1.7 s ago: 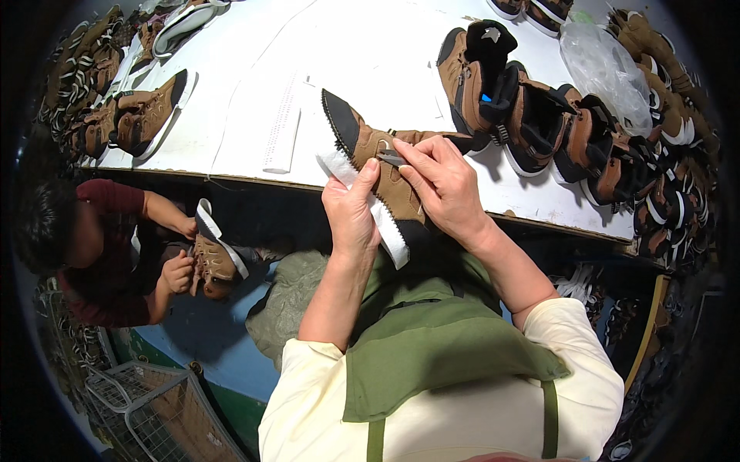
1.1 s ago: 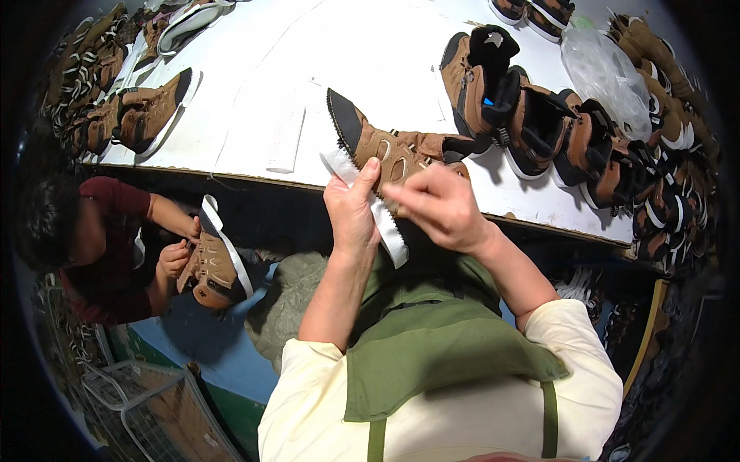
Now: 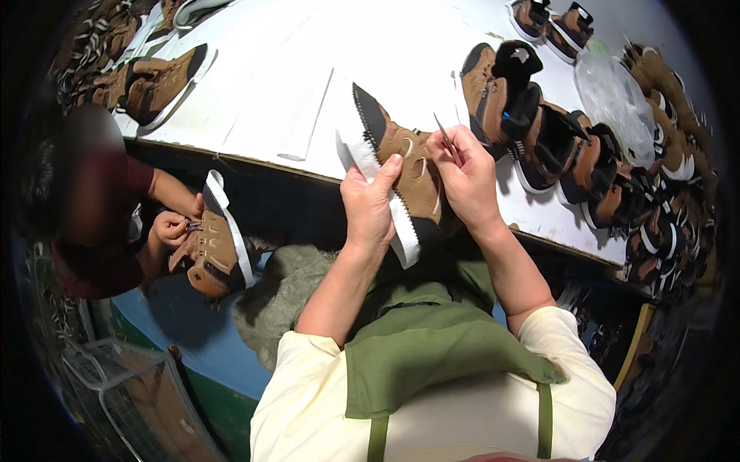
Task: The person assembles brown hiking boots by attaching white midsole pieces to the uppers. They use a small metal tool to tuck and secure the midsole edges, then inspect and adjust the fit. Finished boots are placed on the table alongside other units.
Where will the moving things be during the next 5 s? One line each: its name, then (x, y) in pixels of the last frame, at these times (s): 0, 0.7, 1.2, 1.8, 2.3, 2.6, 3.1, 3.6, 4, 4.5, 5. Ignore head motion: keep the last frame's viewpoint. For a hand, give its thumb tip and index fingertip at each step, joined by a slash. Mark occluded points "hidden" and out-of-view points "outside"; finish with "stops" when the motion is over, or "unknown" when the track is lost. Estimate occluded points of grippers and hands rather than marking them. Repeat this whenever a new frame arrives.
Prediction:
brown hiking boot with white edge: (410, 173) (421, 149) (428, 156) (429, 166) stops
small metal thread snips: (447, 139) (481, 149) (493, 148) (486, 149) (437, 171) (282, 224) (263, 213) (269, 219) stops
brown hiking boot with white edge: (217, 240) (217, 240) (217, 240) (217, 240) (215, 249) (215, 244) (217, 265) (216, 266) (212, 266) (209, 267) (206, 266)
left hand: (399, 158)/(397, 142) (427, 147)/(426, 138) (429, 156)/(427, 153) (319, 181)/(309, 168) (198, 263)/(190, 264) (203, 246)/(209, 261) (225, 284)/(222, 289) stops
right hand: (429, 146)/(431, 147) (464, 143)/(461, 141) (482, 147)/(485, 154) (470, 146)/(477, 159) (406, 180)/(394, 185) (265, 236)/(267, 230) (246, 225)/(258, 226) (254, 230)/(259, 231) stops

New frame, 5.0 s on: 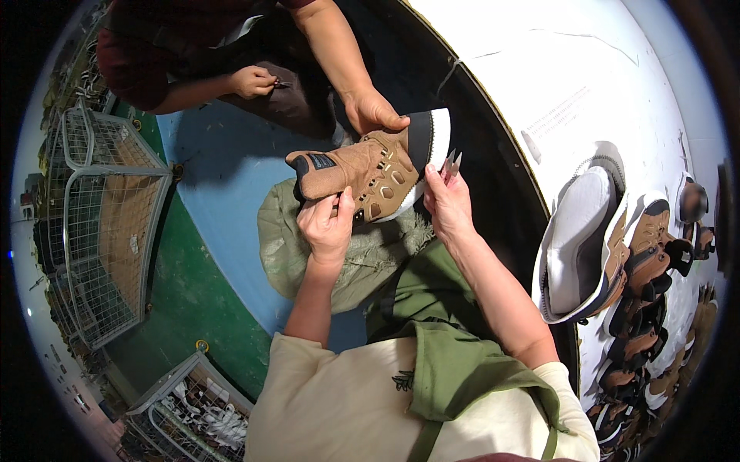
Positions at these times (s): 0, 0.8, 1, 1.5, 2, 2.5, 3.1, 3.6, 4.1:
brown hiking boot with white edge: (583, 240) (583, 240) (583, 240) (583, 240) (583, 240) (583, 240) (571, 246) (594, 234) (558, 224)
small metal thread snips: (451, 166) (455, 202) (452, 220) (450, 270) (460, 320) (575, 360) (616, 284) (609, 347) (537, 391)
brown hiking boot with white edge: (370, 169) (365, 162) (365, 162) (361, 142) (326, 16) stops
left hand: (347, 190)/(340, 195) (344, 181)/(336, 184) (341, 175)/(333, 177) (333, 155)/(322, 152) (325, 165)/(278, 147) (489, 231)/(494, 208) (603, 243)/(594, 211) (620, 273)/(620, 228) (586, 212)/(600, 207)
right hand: (427, 164)/(431, 171) (436, 199)/(434, 189) (430, 219)/(425, 208) (427, 273)/(423, 272) (442, 324)/(435, 319) (564, 358)/(571, 352) (616, 279)/(613, 266) (602, 332)/(627, 324) (545, 372)/(554, 367)

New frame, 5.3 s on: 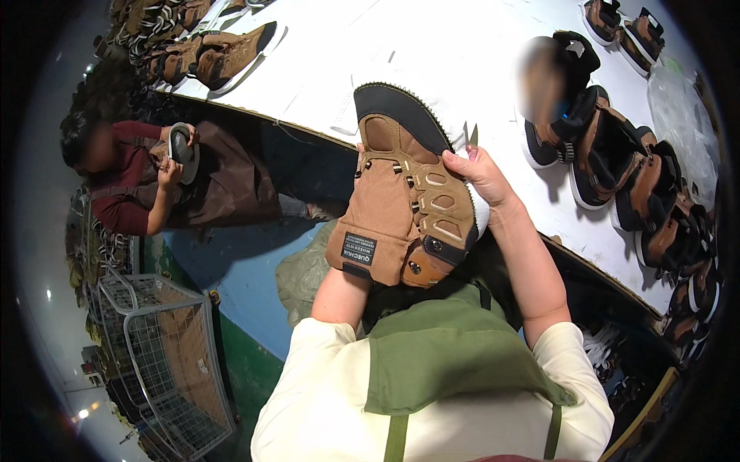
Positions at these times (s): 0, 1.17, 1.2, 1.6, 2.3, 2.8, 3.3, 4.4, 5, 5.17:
brown hiking boot with white edge: (407, 191) (395, 166) (395, 167) (399, 165) (392, 171) (384, 174) (379, 177) (384, 169) (401, 167) (431, 165)
small metal thread snips: (471, 141) (455, 125) (454, 125) (440, 131) (427, 137) (418, 147) (415, 152) (420, 149) (450, 135) (488, 136)
left hand: (359, 165)/(397, 154) (328, 168)/(331, 151) (344, 182)/(345, 161) (381, 190)/(378, 168) (374, 191)/(374, 174) (381, 197)/(372, 177) (389, 189)/(372, 176) (397, 177)/(377, 167) (535, 245)/(519, 251) (544, 248)/(521, 253)
right hand: (441, 153)/(430, 158) (426, 135)/(409, 144) (426, 134)/(409, 143) (414, 143)/(398, 154) (405, 149)/(396, 155) (398, 158)/(389, 160) (395, 161)/(386, 163) (400, 159)/(392, 160) (427, 145)/(426, 150) (466, 146)/(459, 146)

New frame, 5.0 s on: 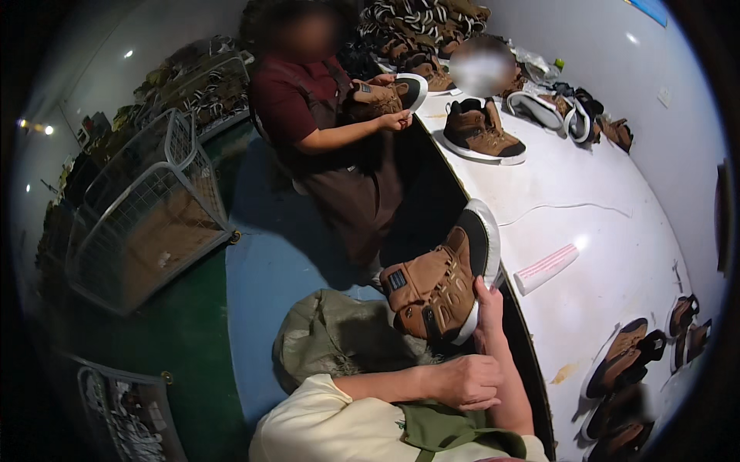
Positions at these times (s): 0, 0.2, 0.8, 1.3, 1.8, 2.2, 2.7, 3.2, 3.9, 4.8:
brown hiking boot with white edge: (442, 281) (463, 298) (511, 321) (530, 322) (563, 333) (561, 333) (562, 338) (561, 340) (563, 343) (551, 342)
small metal thread snips: (497, 283) (522, 301) (566, 331) (578, 335) (593, 345) (592, 346) (595, 350) stops
left hand: (496, 396)/(480, 392) (500, 404)/(479, 396) (528, 432)/(511, 424) (540, 421)/(529, 416) (566, 364)/(577, 350) (588, 350)/(593, 337) (597, 343)/(602, 330) (590, 355)/(592, 347) (592, 373)/(596, 360) (533, 335)/(529, 337)
right hand: (477, 276)/(473, 279) (502, 296)/(497, 294) (552, 323)/(543, 326) (570, 327)/(556, 317) (587, 335)/(574, 325) (584, 338)/(575, 327) (587, 341)/(577, 332) (587, 345)/(576, 337) stops

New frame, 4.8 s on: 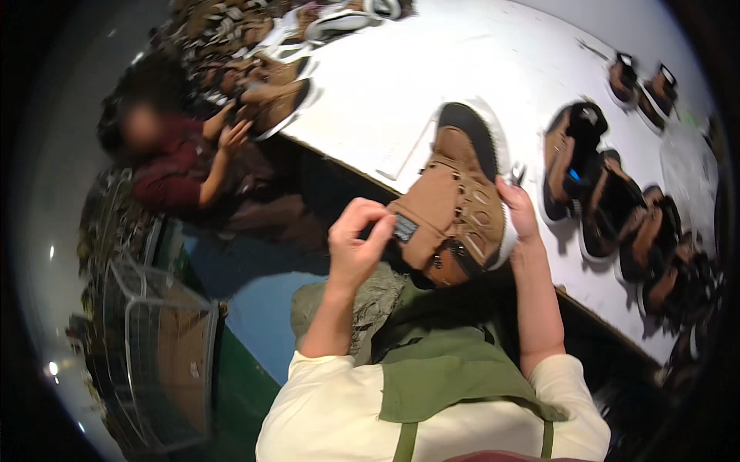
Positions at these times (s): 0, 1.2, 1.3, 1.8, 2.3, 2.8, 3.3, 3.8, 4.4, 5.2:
brown hiking boot with white edge: (456, 202) (459, 199) (463, 194) (486, 158) (485, 198) (472, 227) (465, 237) (443, 249) (419, 261) (401, 267)
small metal thread snips: (517, 177) (514, 170) (526, 174) (588, 203) (594, 207) (567, 220) (539, 237) (499, 255) (460, 291) (410, 331)
left hand: (390, 217)/(387, 221) (403, 197)/(402, 176) (411, 184)/(410, 168) (426, 127)/(425, 134) (427, 151)/(425, 163) (428, 185)/(424, 196) (422, 203)/(424, 210) (410, 218)/(406, 229) (388, 231)/(394, 232) (371, 235)/(375, 233)
right hand: (497, 179)/(482, 180) (502, 166)/(479, 172) (519, 171)/(495, 176) (565, 193)/(547, 186) (558, 189)/(561, 182) (539, 202)/(537, 202) (512, 219)/(512, 230) (463, 248)/(466, 256) (409, 285)/(418, 280) (383, 310)/(395, 309)

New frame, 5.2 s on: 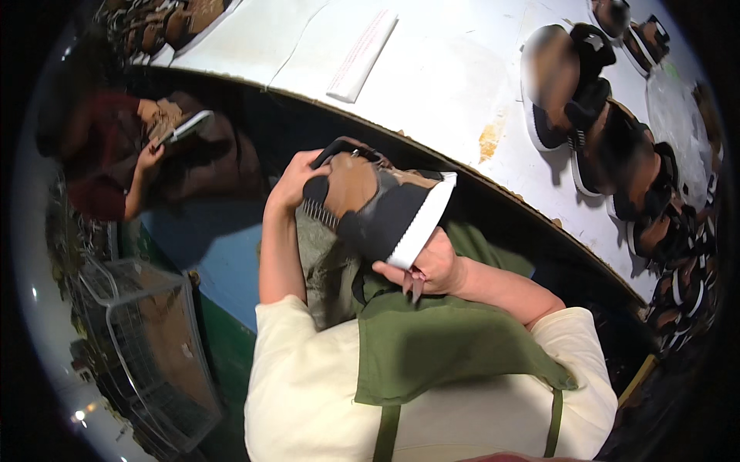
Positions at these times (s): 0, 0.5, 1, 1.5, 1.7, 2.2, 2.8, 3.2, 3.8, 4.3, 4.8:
brown hiking boot with white edge: (376, 202) (369, 162) (479, 74) (482, 86) (482, 86) (482, 86) (477, 84) (465, 58) (489, 42) stops
small metal thread snips: (414, 286) hidden hidden hidden hidden hidden hidden hidden hidden (538, 180) (534, 152)
brown hiking boot with blue sticker: (564, 87) (564, 87) (564, 87) (564, 80) (561, 80) (562, 84) (579, 80) (555, 86) (558, 83) (544, 80) (544, 90)
left hand: (332, 171)/(336, 166) (245, 198)/(226, 151) (430, 42)/(458, 21) (468, 155)/(473, 140) (480, 193)/(488, 179) (500, 198)/(512, 177) (527, 137)/(519, 104) (489, 112)/(492, 84) (502, 111)/(513, 76) (523, 104)/(503, 79) (516, 121)/(502, 93)
right hand: (376, 267)/(390, 263) (452, 237)/(427, 213) (498, 138)/(513, 126) (561, 123)/(582, 97) (558, 125)/(575, 115) (566, 140)/(580, 130) (576, 141)/(587, 132) (551, 126)/(563, 114) (551, 168)/(554, 159) (533, 183)/(538, 179) (532, 166)/(539, 152)

